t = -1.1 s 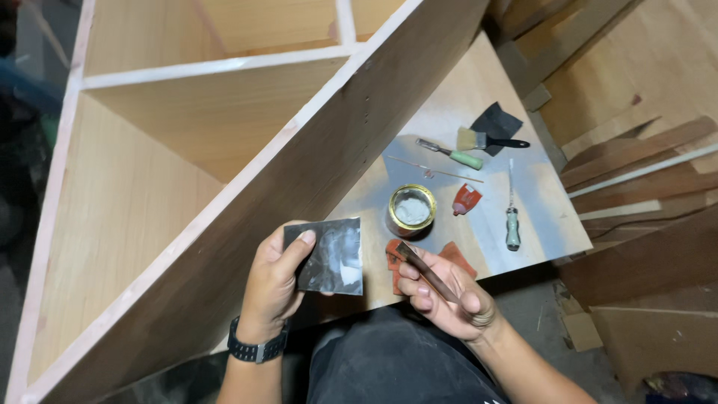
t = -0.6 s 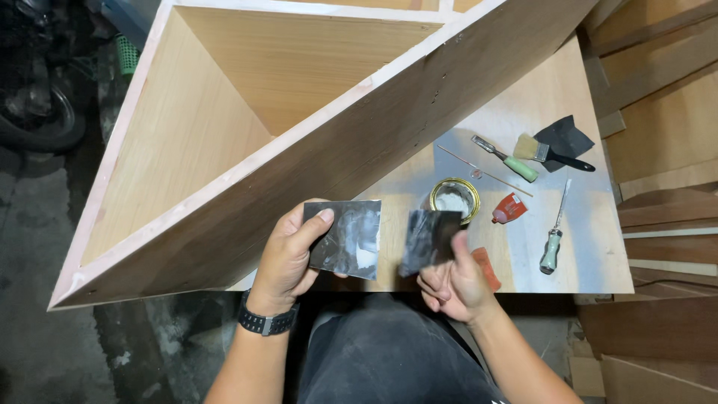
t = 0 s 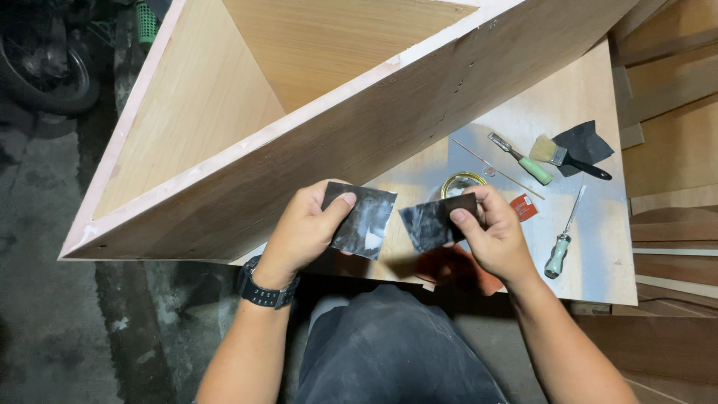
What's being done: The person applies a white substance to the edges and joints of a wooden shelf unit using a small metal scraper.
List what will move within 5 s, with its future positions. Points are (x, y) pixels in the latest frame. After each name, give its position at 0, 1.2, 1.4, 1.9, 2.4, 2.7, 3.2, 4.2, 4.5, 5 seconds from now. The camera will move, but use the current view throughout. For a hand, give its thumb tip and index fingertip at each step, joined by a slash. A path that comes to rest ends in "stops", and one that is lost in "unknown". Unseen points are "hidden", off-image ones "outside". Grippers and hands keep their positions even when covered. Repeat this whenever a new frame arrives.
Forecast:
wide square metal scraper: (359, 220) (370, 208) (370, 204) (371, 208) (363, 213) (369, 217) (353, 228) (360, 230) (358, 223) (350, 213)
narrow dark-handled metal scraper: (440, 222) (424, 232) (426, 234) (412, 240) (409, 224) (414, 215) (447, 225) (410, 253) (441, 199) (466, 111)
left hand: (351, 196)/(359, 196) (358, 185)/(367, 186) (358, 183)/(368, 183) (358, 188)/(366, 186) (344, 198)/(349, 195) (355, 200)/(359, 201) (343, 204)/(348, 202) (355, 208)/(361, 213) (351, 202)/(358, 204) (348, 189)/(354, 198)
right hand: (459, 211)/(459, 202) (435, 220)/(433, 210) (437, 219)/(435, 208) (421, 223)/(416, 214) (423, 251)/(417, 234) (425, 250)/(407, 229) (464, 220)/(462, 193) (417, 243)/(407, 215) (450, 198)/(455, 190) (469, 121)/(475, 101)

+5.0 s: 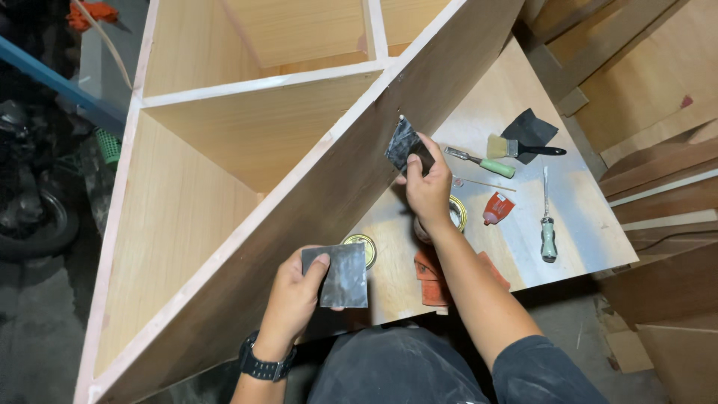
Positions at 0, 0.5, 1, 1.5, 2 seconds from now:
narrow dark-handled metal scraper: (408, 148) (410, 136) (402, 133) (402, 135) (401, 151)
right hand: (414, 155)/(413, 137) (415, 150)/(413, 128) (400, 147)/(405, 116) (401, 149)/(399, 116) (406, 157)/(393, 130)

